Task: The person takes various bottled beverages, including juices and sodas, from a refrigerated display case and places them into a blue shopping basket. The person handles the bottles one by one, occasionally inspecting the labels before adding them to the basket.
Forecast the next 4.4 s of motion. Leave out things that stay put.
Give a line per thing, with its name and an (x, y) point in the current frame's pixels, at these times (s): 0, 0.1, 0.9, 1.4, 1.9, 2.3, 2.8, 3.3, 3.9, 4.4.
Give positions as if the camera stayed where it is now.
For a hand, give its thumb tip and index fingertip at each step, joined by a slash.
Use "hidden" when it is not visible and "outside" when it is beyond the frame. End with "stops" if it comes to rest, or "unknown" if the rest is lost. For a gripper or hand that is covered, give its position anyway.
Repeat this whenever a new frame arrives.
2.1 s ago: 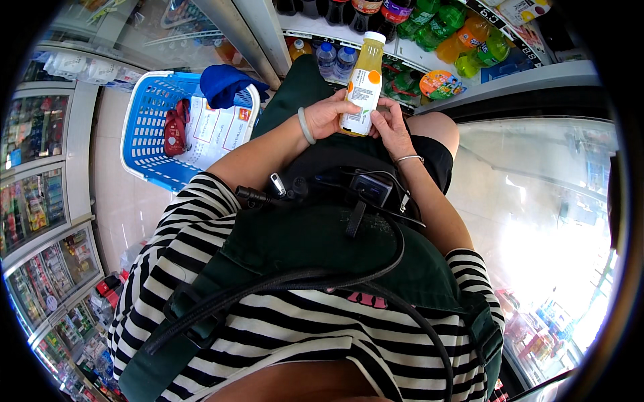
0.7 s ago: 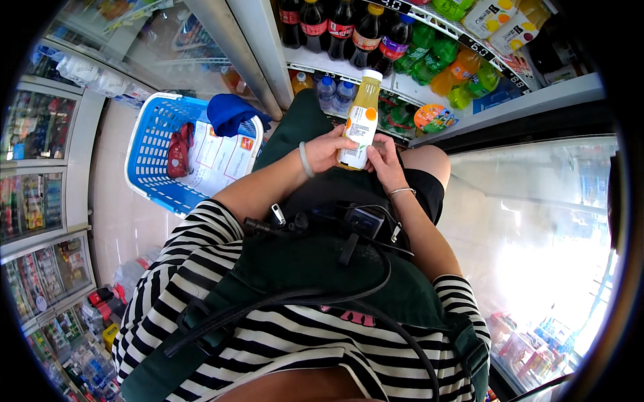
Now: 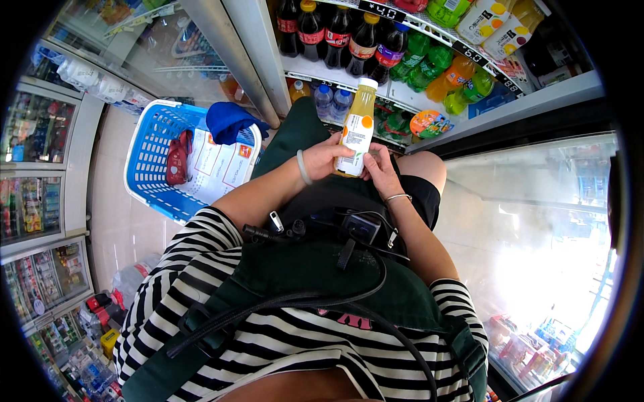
yellow juice bottle with white cap and label: (357, 129) (357, 128) (357, 128) (368, 130) (482, 95) (550, 76) (535, 52) stops
left hand: (352, 152)/(362, 135) (352, 152)/(362, 135) (352, 152)/(363, 135) (358, 165)/(358, 136) (352, 158)/(360, 144) (352, 157)/(361, 145) (350, 163)/(360, 151) (347, 160)/(356, 147) (253, 189)/(246, 167) (248, 198)/(246, 179)
right hand: (364, 156)/(365, 147) (364, 155)/(365, 147) (364, 155)/(361, 152) (353, 159)/(369, 141) (437, 115)/(458, 91) (517, 70)/(537, 74) (512, 62)/(539, 72) (507, 59)/(533, 72) (426, 120)/(429, 107) (389, 143)/(387, 138)

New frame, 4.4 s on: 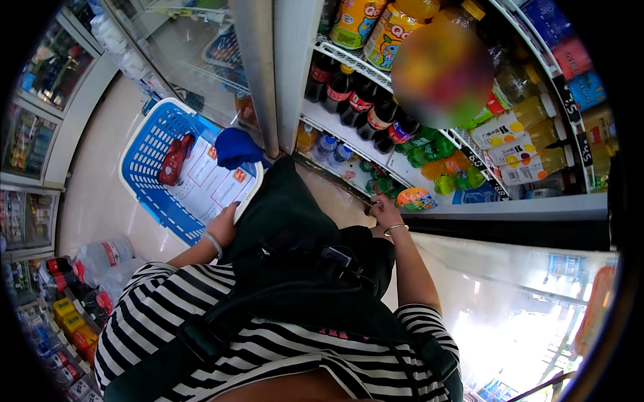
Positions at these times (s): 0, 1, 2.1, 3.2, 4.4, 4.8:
blue shopping basket with white rim: (191, 171) (186, 170) (173, 188) (138, 194) (141, 187) (137, 180)
blue and red shrink-wrapped drink pack: hidden hidden hidden (220, 174) (310, 222) (315, 234)
left hand: (233, 223)/(236, 205) (239, 232)/(221, 208) (150, 240)/(153, 231) (101, 219)/(108, 215) (101, 212)/(110, 212) (97, 206)/(108, 204)
right hand: (374, 205)/(373, 200) (360, 243)/(355, 237) (320, 276)/(316, 271) (234, 201)/(248, 204) (342, 268)/(344, 270) (294, 350)/(299, 346)

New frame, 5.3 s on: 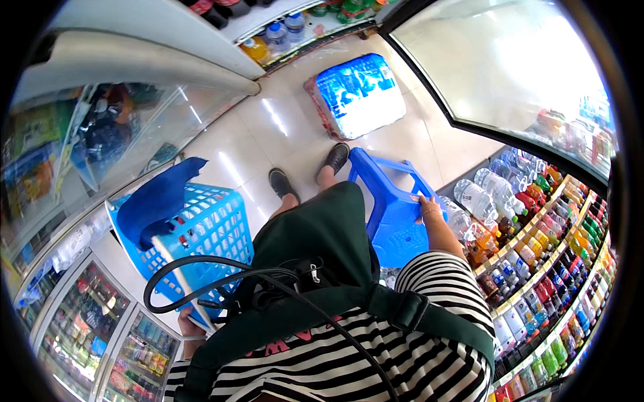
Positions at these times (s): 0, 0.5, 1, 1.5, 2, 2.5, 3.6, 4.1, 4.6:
blue shopping basket with white rim: (183, 246) (187, 247) (190, 233) (203, 239) (203, 232) (172, 223) (190, 225) (189, 204) (227, 173)
blue plastic stool: (395, 211) (366, 196) hidden hidden hidden (287, 317) (322, 255) (244, 268) (239, 265)
left hand: (190, 312)/(195, 299) (197, 312)/(198, 301) (219, 301)/(214, 287) (225, 292)/(220, 278) (231, 276)/(227, 270) (222, 249)/(215, 246) (361, 243)/(369, 266) (292, 264)/(277, 277) unknown
right hand: (417, 224)/(420, 197) (356, 230)/(355, 222) (359, 100)/(349, 93) (360, 143)/(354, 139) (356, 133)/(351, 124) (186, 187)/(200, 177) (192, 175)/(194, 165) (218, 142)/(215, 134) (283, 132)/(280, 129)

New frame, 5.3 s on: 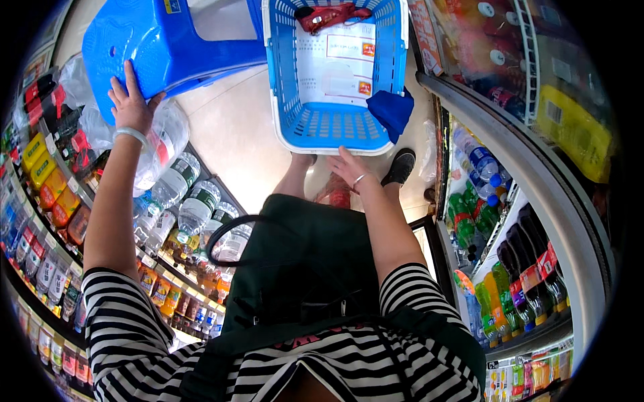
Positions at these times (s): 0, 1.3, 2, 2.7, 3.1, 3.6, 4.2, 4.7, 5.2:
blue shopping basket with white rim: (335, 70) (335, 70) (335, 70) (309, 73) (318, 55) (321, 84) stops
blue plastic stool: (161, 45) (169, 136) (188, 296) stops
left hand: (161, 92)/(128, 62) (156, 75)/(128, 57) (282, 130)/(285, 107) (288, 143)/(291, 118) (276, 129)/(277, 115) (514, 253)/(543, 246) (538, 280)/(561, 285) (526, 300)/(549, 311) (554, 271)/(576, 287)
right hand: (339, 152)/(336, 148) (372, 157)/(367, 154) (417, 210)/(422, 201) (398, 200)/(402, 189) (420, 208)/(425, 199) (494, 282)/(502, 279) (532, 313)/(546, 321) (551, 304)/(564, 311) (559, 291)/(570, 303)

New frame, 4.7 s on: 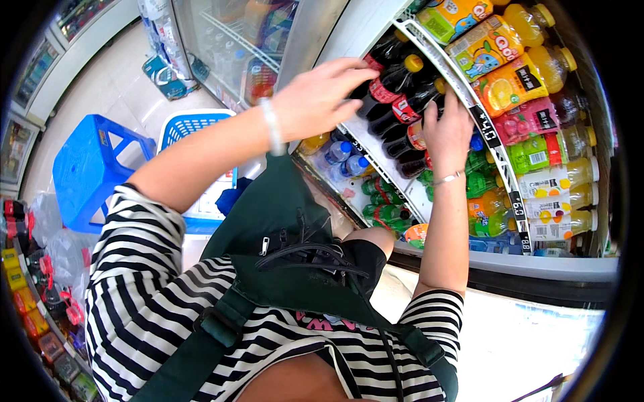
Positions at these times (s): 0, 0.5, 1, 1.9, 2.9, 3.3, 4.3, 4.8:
pair of red-label cola bottles with yellow caps: (406, 109) (399, 112) (399, 122) (190, 175) (207, 212) (211, 221) stops
beige-label cola bottle with yellow cap: (416, 136) (416, 136) (416, 136) (420, 139) (414, 140) (406, 143) (209, 166) (202, 201)
left hand: (355, 100)/(373, 73) (410, 100)/(435, 75) (416, 117)/(426, 96) (201, 161)/(193, 148) (212, 210)/(211, 203) (219, 221)/(216, 206) (219, 165)/(211, 146) (205, 197)/(200, 188)
right hand: (435, 102)/(450, 86) (429, 94)/(445, 79) (428, 111)/(442, 96) (439, 111)/(442, 96) (442, 117)/(445, 106) (442, 127)/(443, 115) (256, 159)/(247, 135) (358, 139)/(357, 126)

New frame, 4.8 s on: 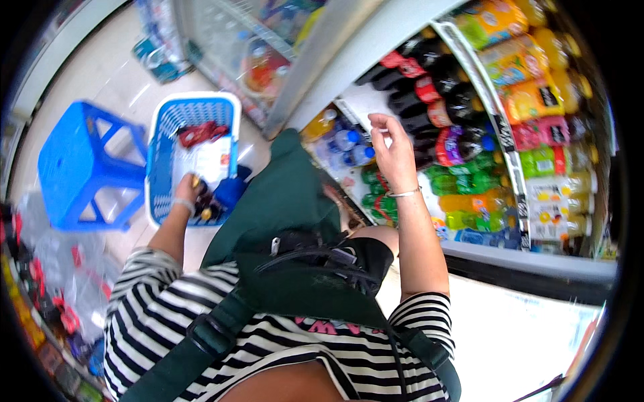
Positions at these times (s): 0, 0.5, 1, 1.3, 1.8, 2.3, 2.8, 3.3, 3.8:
red-label cola bottle with yellow cap: (411, 68) (408, 71) (399, 114) (324, 139) (195, 148) (209, 183) (207, 178) (203, 182) (196, 190)
red-label cola bottle with yellow cap: (392, 60) (392, 60) (392, 60) (392, 60) (392, 60) (392, 60) (407, 64) (395, 118) (226, 136)
left hand: (201, 186)/(196, 176) (197, 194)/(200, 185) (217, 172)/(213, 153) (300, 170)/(309, 118) (206, 140)/(198, 132) (213, 181)/(211, 172) (207, 171)/(202, 154) (274, 154)/(281, 129) (244, 146)/(234, 104)
right hand: (375, 131)/(374, 118) (412, 37)/(433, 29) (411, 108)/(430, 103) (332, 141)/(350, 117) (316, 154)/(314, 130) (378, 147)/(379, 132) (434, 46)/(452, 38) (393, 122)/(411, 114) (308, 164)/(315, 116)

